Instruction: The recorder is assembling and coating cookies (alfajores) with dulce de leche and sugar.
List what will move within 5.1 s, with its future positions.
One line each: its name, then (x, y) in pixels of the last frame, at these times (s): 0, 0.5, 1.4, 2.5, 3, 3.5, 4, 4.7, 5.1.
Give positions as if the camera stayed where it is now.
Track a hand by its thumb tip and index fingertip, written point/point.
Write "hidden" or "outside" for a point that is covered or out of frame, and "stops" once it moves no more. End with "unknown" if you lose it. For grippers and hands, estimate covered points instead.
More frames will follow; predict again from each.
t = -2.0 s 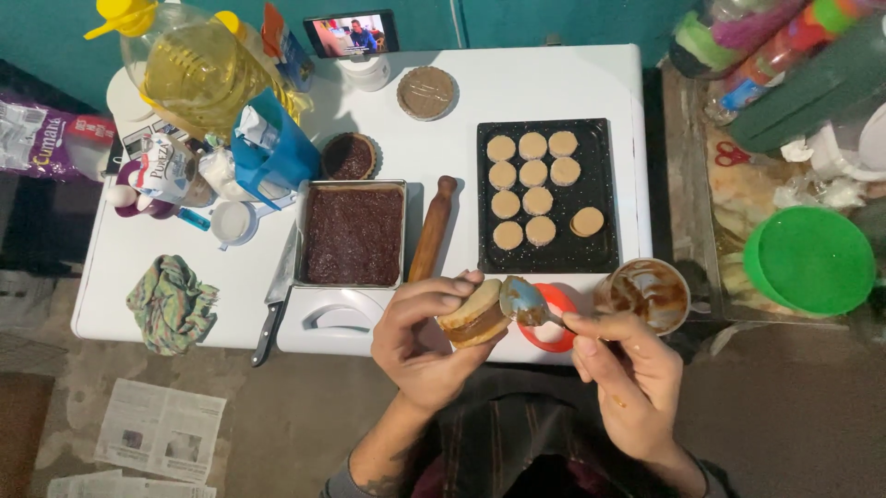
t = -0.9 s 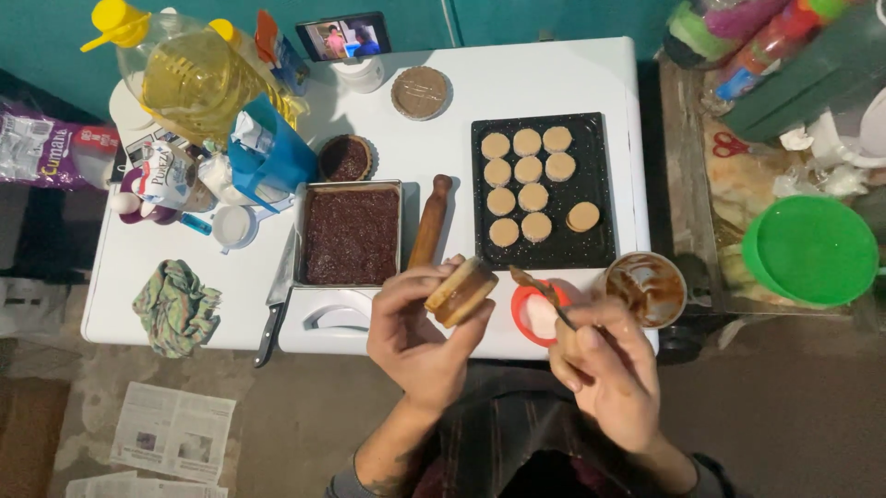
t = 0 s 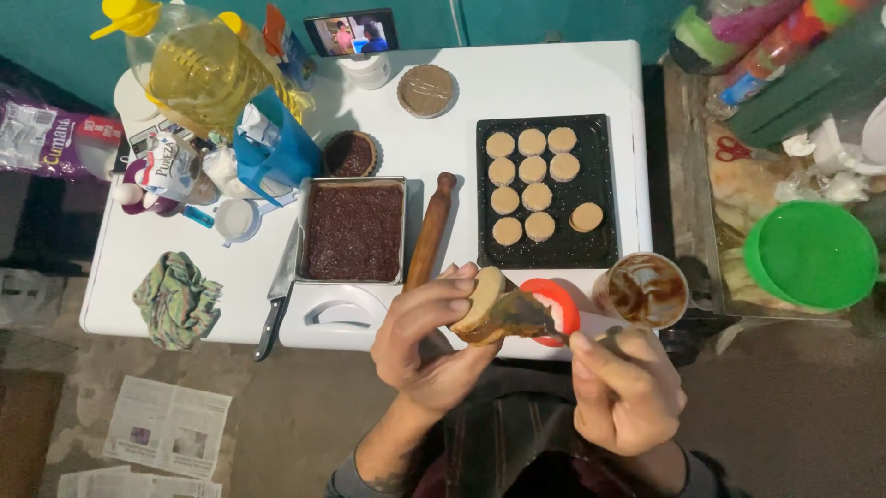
alfajor sandwich cookie: (483, 304) (470, 310) (445, 274) (495, 280) (519, 310) (573, 302) (669, 287) (580, 268) (482, 274)
metal spoon: (545, 325) (538, 313) (517, 313) (635, 281) (628, 276) stops
small red bowl of white coating: (551, 308) (551, 308) (551, 308) (551, 308) (551, 308) (551, 308) (534, 322) (478, 278) (468, 275)
left hand: (507, 322)/(460, 303) (491, 327)/(445, 293) (445, 300)/(429, 251) (492, 280)/(496, 266) (518, 306)/(515, 297) (531, 322)/(519, 301) (508, 331)/(504, 300) (460, 297)/(450, 263) (456, 290)/(455, 256)
right hand: (576, 353)/(581, 339) (579, 351)/(567, 330) (562, 342)/(547, 326) (636, 285)/(640, 282) (563, 329)/(560, 296) (581, 316)/(578, 299) (683, 305)/(678, 288) (598, 279)/(594, 266) (491, 289)/(500, 261)

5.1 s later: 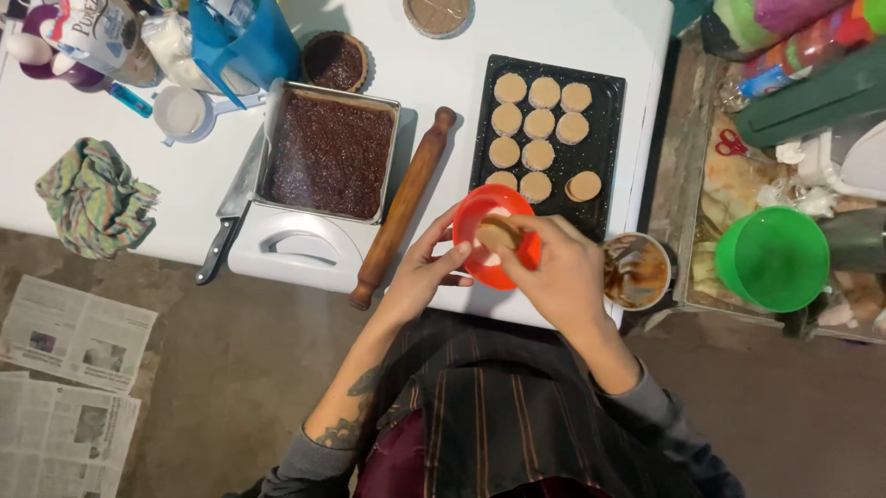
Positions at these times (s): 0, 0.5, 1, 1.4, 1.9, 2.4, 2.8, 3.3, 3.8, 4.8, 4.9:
alfajor sandwich cookie: (498, 234) (486, 223) (493, 225) (497, 230) (502, 233) (509, 237) (516, 239) stops
small red bowl of white coating: (496, 237) (486, 226) (491, 221) (497, 226) (504, 228) (511, 230) (516, 233) (521, 235) stops
left hand: (466, 245)/(464, 205) (460, 232)/(462, 196) (466, 226)/(471, 191) (470, 225)/(475, 192) (475, 225)/(485, 194) (479, 227)/(487, 195) (485, 229)/(494, 199) (490, 227)/(502, 201) stops
right hand: (505, 251)/(520, 223) (486, 249)/(502, 205) (489, 243)/(502, 208) (495, 245)/(510, 211) (495, 251)/(519, 215) (502, 241)/(521, 218) (506, 248)/(526, 224) (508, 246)/(527, 226) (512, 252)/(531, 231) stops

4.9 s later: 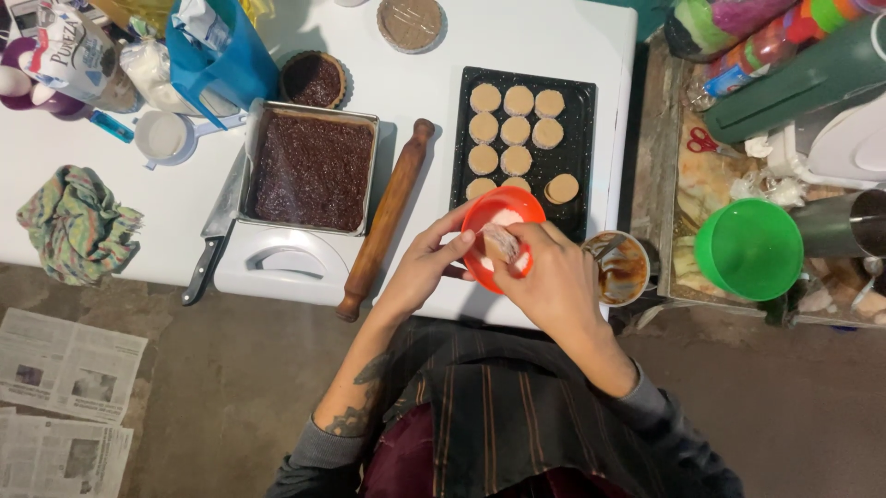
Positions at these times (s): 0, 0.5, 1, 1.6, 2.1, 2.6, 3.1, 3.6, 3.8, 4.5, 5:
alfajor sandwich cookie: (501, 242) (501, 244) (503, 244) (507, 245) (506, 244) (507, 243) (507, 238) (507, 229) (502, 220) (494, 169) (535, 137)
small red bowl of white coating: (504, 238) (504, 238) (506, 241) (508, 241) (508, 241) (510, 238) (508, 235) (508, 232) (503, 227) (493, 196) (477, 183)
left hand: (470, 230)/(481, 202) (472, 229)/(483, 201) (473, 231)/(485, 204) (476, 230)/(489, 204) (475, 230)/(487, 203) (477, 230)/(486, 203) (476, 227)/(486, 197) (476, 222)/(487, 194) (470, 218)/(481, 192) (464, 186)/(475, 165) (449, 179)/(454, 166)
right hand: (495, 257)/(510, 232) (494, 259)/(512, 231) (497, 259)/(516, 231) (496, 253)/(514, 232) (495, 252)/(516, 234) (497, 257)/(515, 230) (502, 255)/(520, 224) (497, 246)/(517, 220) (492, 236)/(510, 217) (495, 208)/(511, 183) (552, 163)/(550, 156)

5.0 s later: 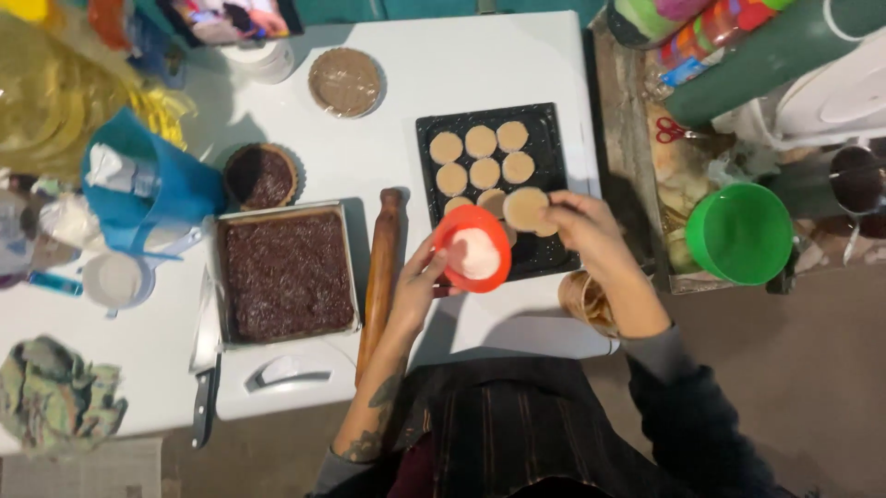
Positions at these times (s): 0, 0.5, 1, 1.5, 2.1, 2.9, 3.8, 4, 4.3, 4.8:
metal spoon: (613, 287) (613, 287) (613, 287) (613, 287) (613, 287) (613, 287) (617, 302) (607, 308) (611, 308) (609, 322)
small red bowl of white coating: (471, 249) (426, 243) (421, 243) (420, 245) (473, 300) (507, 335) stops
tub of dulce de leche: (588, 300) (588, 300) (588, 300) (588, 300) (588, 300) (588, 300) (617, 312) (619, 312) (621, 317) (624, 319)
left hand: (441, 251)/(442, 230) (399, 251)/(403, 233) (393, 251)/(399, 235) (392, 251)/(397, 235) (445, 296)/(449, 278) (481, 334)/(457, 294) (640, 341)/(579, 276) (631, 335)/(588, 283) (634, 338)/(588, 289) (615, 326)/(581, 292)
right hand: (544, 214)/(540, 204) (544, 204)/(544, 200) (544, 208)/(543, 205) (545, 206)/(546, 199) (500, 288)/(509, 281) (649, 404)/(647, 396) (627, 298)/(632, 291) (614, 315)/(617, 310) (627, 311)/(629, 309) (624, 318)/(619, 314)

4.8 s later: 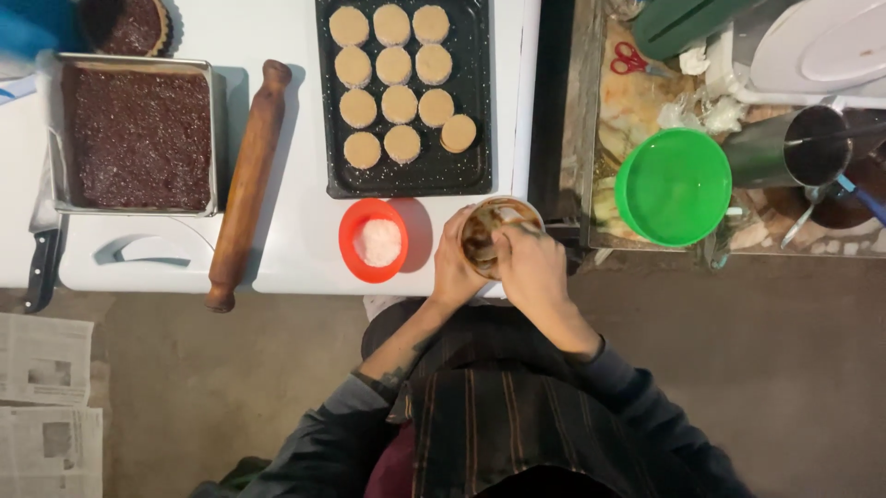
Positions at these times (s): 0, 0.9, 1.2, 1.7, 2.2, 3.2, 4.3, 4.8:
alfajor sandwich cookie: (458, 133) (458, 133) (458, 133) (458, 133) (458, 133) (448, 165) (334, 199) (284, 209)
metal spoon: (489, 243) (516, 229) (536, 237) (571, 210) (566, 206) (585, 190) (458, 210) (393, 227)
left hand: (504, 254)/(466, 208) (506, 254)/(476, 206) (511, 257)/(469, 204) (430, 238)/(424, 184) (462, 139)/(469, 111) (447, 173)/(446, 158) (360, 210)/(346, 181) (334, 231)/(295, 187)
right hand: (498, 236)/(498, 235) (536, 222)/(537, 219) (559, 223)/(556, 223) (612, 217)/(597, 215) (594, 229)/(580, 223) (603, 228)/(592, 220) (480, 232)/(470, 240) (415, 261)/(420, 241)

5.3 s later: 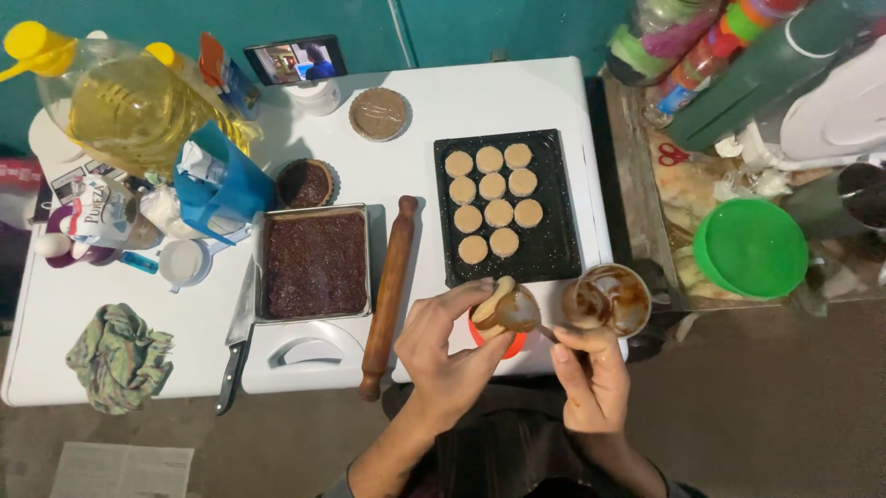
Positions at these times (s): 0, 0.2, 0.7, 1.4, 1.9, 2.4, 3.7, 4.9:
alfajor sandwich cookie: (496, 306) (511, 308) (533, 320) (549, 327) (556, 343) (546, 347) (521, 378) (526, 366)
metal spoon: (537, 324) (550, 331) (570, 346) (579, 356) (577, 327) (578, 346) (570, 352) (564, 378)
left hand: (511, 325)/(484, 291) (516, 324)/(493, 295) (530, 333)/(509, 309) (541, 332)/(529, 316) (554, 344)/(532, 322) (544, 348)/(524, 325) (535, 373)/(507, 345) (512, 360)/(503, 340)
right hand: (559, 351)/(561, 338) (580, 357)/(579, 345) (607, 360)/(623, 354) (617, 369)/(632, 364) (602, 359)/(606, 339) (604, 370)/(616, 357) (597, 382)/(604, 364) (595, 395)/(611, 390)

